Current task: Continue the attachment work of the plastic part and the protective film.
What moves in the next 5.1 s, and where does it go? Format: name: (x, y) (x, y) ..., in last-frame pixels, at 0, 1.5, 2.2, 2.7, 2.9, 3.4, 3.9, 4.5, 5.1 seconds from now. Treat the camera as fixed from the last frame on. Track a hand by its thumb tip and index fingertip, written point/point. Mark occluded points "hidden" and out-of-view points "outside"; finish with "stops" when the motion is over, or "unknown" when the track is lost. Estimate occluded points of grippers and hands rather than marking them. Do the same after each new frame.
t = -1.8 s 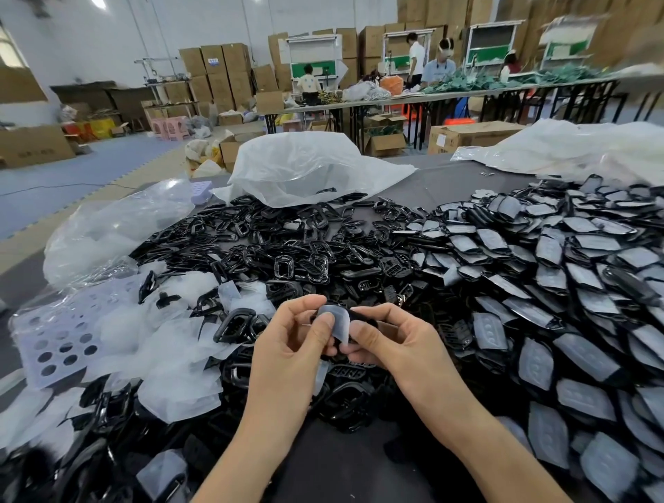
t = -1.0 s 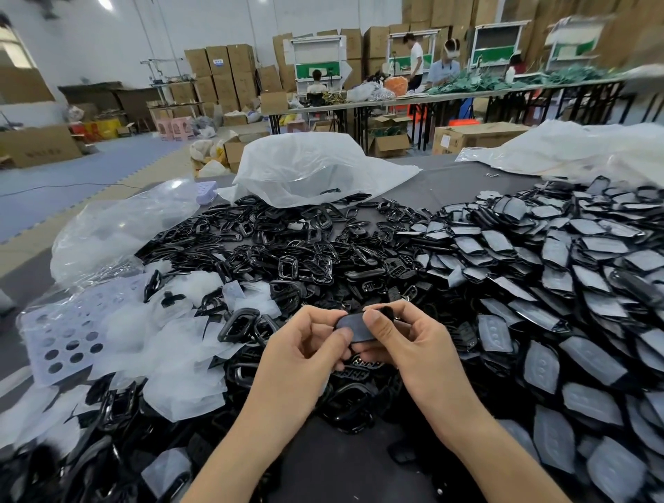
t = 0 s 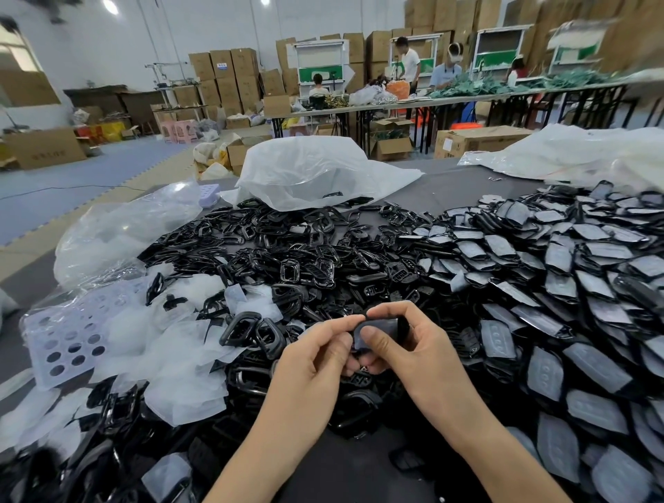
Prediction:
black plastic key fob shell: (384, 331) (391, 329) (371, 327) (377, 351) (395, 343) (400, 337) (361, 337) hidden hidden
translucent protective film: (376, 330) (388, 327) (360, 328) (374, 353) (394, 344) (399, 337) (354, 337) hidden hidden
left hand: (343, 336)/(365, 322) (355, 339)/(364, 311) (345, 330)/(356, 328) (356, 339)/(375, 325) (374, 355)/(391, 332) (365, 349)/(387, 327) (331, 326)/(337, 325) (364, 380)/(352, 356) (302, 311)/(304, 309)
right hand: (360, 330)/(365, 315) (371, 327)/(367, 315) (371, 319)/(357, 314) (359, 335)/(365, 334) (379, 323)/(383, 325) (389, 318)/(389, 322) (361, 340)/(347, 317) (406, 311)/(410, 270) (367, 337)/(371, 309)

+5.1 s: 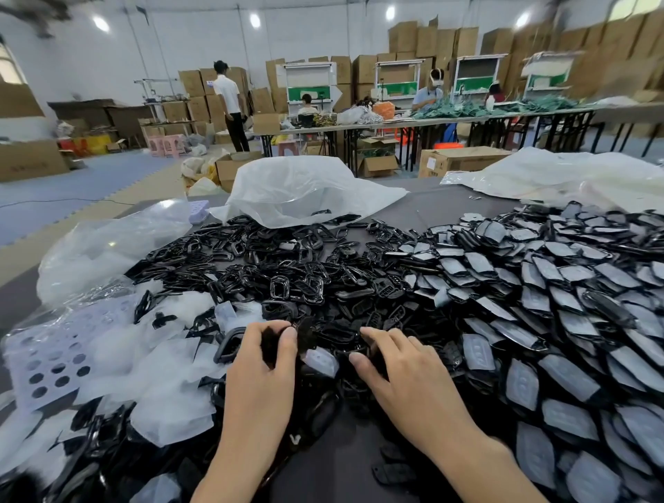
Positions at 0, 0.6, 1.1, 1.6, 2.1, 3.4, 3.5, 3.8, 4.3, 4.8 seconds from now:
glossy black plastic frame: (367, 347) (363, 324) (402, 325) (351, 335) (348, 348) (375, 319) (370, 323) (353, 332) (344, 345) (352, 341)
black button insert: (272, 342) (301, 333) (326, 331) (340, 340) (338, 349) (371, 315) (366, 319) (346, 329) hidden hidden
translucent protective film: (321, 361) (321, 361) (321, 361) (321, 361) (321, 361) (316, 341) (321, 341) (352, 350) (334, 344) (340, 342)
left hand: (292, 328)/(294, 325) (286, 324)/(292, 318) (310, 329)/(315, 324) (330, 341)/(333, 339) (327, 345)/(327, 323) (322, 342)/(329, 342) (326, 339)/(334, 340) (333, 349)/(342, 341) (316, 338)/(314, 333) (326, 347)/(328, 340)
right hand: (355, 352)/(359, 325) (358, 323)/(355, 319) (403, 305)/(400, 287) (361, 315)/(332, 318) (341, 342)/(329, 331) (379, 319)/(372, 310) (373, 325)/(371, 315) (355, 337)/(357, 331) (344, 342)/(335, 330) (345, 340)/(342, 326)

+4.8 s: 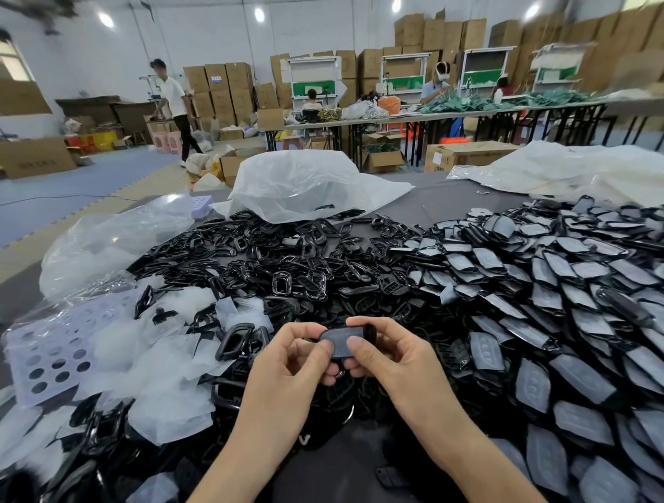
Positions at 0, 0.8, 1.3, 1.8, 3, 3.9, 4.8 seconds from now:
glossy black plastic frame: (355, 339) (364, 355) (385, 350) (385, 348) hidden hidden hidden
translucent protective film: (341, 341) (358, 357) (383, 351) (384, 349) hidden hidden hidden
glossy black plastic frame: hidden hidden hidden hidden hidden (383, 309) (415, 327)
left hand: (328, 345)/(330, 337) (339, 353)/(358, 339) (363, 380)/(390, 356) (343, 353)/(364, 339) (322, 359)/(310, 357) (322, 348)/(336, 327) (324, 340)/(329, 325)
right hand: (348, 338)/(345, 323) (350, 350)/(352, 343) (370, 335)/(392, 346) (371, 332)/(395, 344) (344, 371)/(341, 336) (386, 331)/(382, 325) (425, 304)/(418, 284)

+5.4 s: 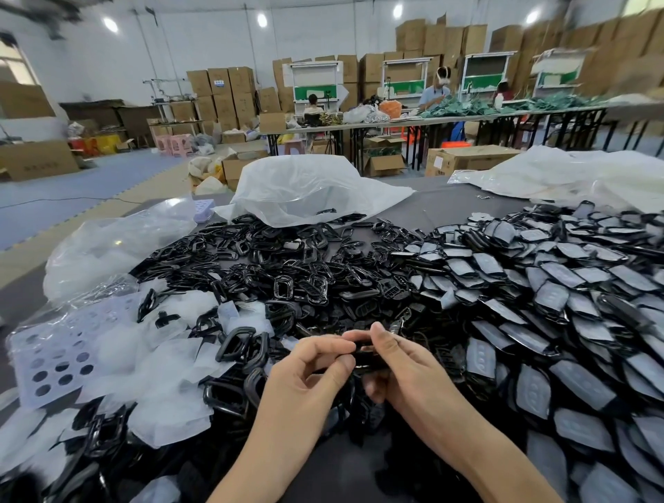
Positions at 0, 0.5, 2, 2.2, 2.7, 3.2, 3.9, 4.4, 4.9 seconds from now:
glossy black plastic frame: (370, 353) (350, 354) (386, 331) (380, 329) (365, 337) (350, 347) (364, 346) (366, 352) (369, 351)
black button insert: (360, 355) (342, 355) (377, 328) (372, 326) (357, 333) hidden hidden hidden hidden
translucent protective film: (331, 419) (331, 419) (324, 360) (338, 368) (350, 355) (338, 351) (353, 348) (354, 353) (358, 351)
left hand: (350, 362)/(358, 354) (335, 355)/(339, 341) (335, 356)/(342, 345) (324, 349)/(345, 337) (336, 353)/(350, 343) (328, 349)/(323, 336) (336, 349)/(347, 337) (332, 348)/(347, 343) (328, 353)/(350, 338)
right hand: (369, 321)/(337, 336) (346, 354)/(338, 345) (386, 327)/(382, 317) (380, 330)/(377, 319) (361, 343)/(355, 324) (356, 341)/(339, 329) (352, 348)/(351, 334) stops

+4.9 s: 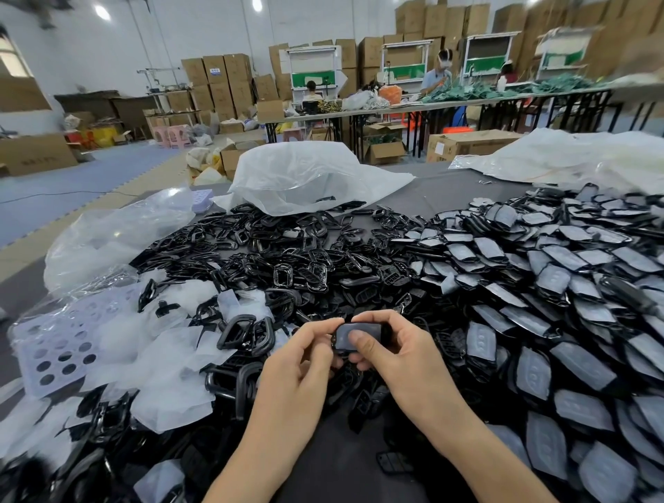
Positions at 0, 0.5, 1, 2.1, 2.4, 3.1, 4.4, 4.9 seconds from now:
glossy black plastic frame: (368, 336) (357, 332) (365, 340) (385, 342) (388, 339) (361, 316) hidden hidden
translucent protective film: (357, 336) (348, 334) (358, 341) (383, 343) (387, 340) (357, 315) hidden hidden
glossy black plastic frame: hidden hidden hidden hidden hidden hidden (330, 349) (351, 343)
left hand: (328, 339)/(350, 324) (330, 336)/(344, 328) (340, 343)/(352, 331) (366, 375)/(386, 350) (371, 372)/(400, 357) (329, 333)/(333, 319) (344, 350)/(344, 349) (353, 383)/(350, 340)
right hand: (350, 335)/(350, 322) (363, 323)/(346, 321) (344, 331)/(346, 327) (368, 324)/(393, 337) (373, 321)/(395, 332) (372, 315)/(359, 291) (344, 343)/(332, 323) (359, 336)/(347, 328)

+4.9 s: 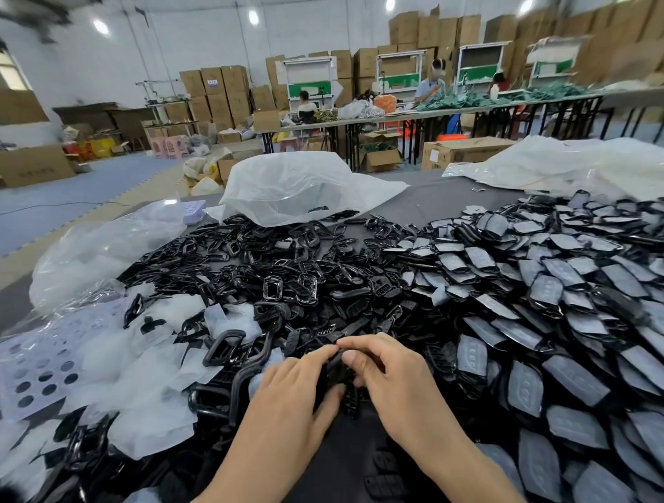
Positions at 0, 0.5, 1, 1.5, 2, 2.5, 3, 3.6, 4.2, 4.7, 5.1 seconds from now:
glossy black plastic frame: (338, 360) (334, 336) (357, 342) (352, 343) (337, 346) (322, 360) (335, 365) (360, 344) (361, 333) stops
black button insert: hidden hidden (320, 341) (321, 343) (315, 344) (316, 360) (329, 364) (350, 342) (353, 331) stops
translucent protective film: hidden hidden (230, 324) (230, 324) (230, 324) (230, 324) (230, 324) (250, 327) (303, 324) (313, 357) (318, 359)
left hand: (341, 401)/(338, 356) (316, 348)/(317, 345) (307, 348)/(313, 338) (312, 352)/(311, 348) (310, 342)/(309, 336) (319, 356)/(322, 343) (320, 361)/(327, 348) (256, 318)/(249, 320) (299, 319)/(302, 314) (308, 340)/(320, 346) (308, 342)/(324, 337)
right hand: (346, 353)/(333, 344) (352, 344)/(347, 339) (359, 343)/(357, 319) (358, 340)/(352, 325) (348, 341)/(341, 329) (337, 350)/(322, 339) (327, 366)/(325, 351) (359, 340)/(359, 333) (364, 333)/(369, 326) stops

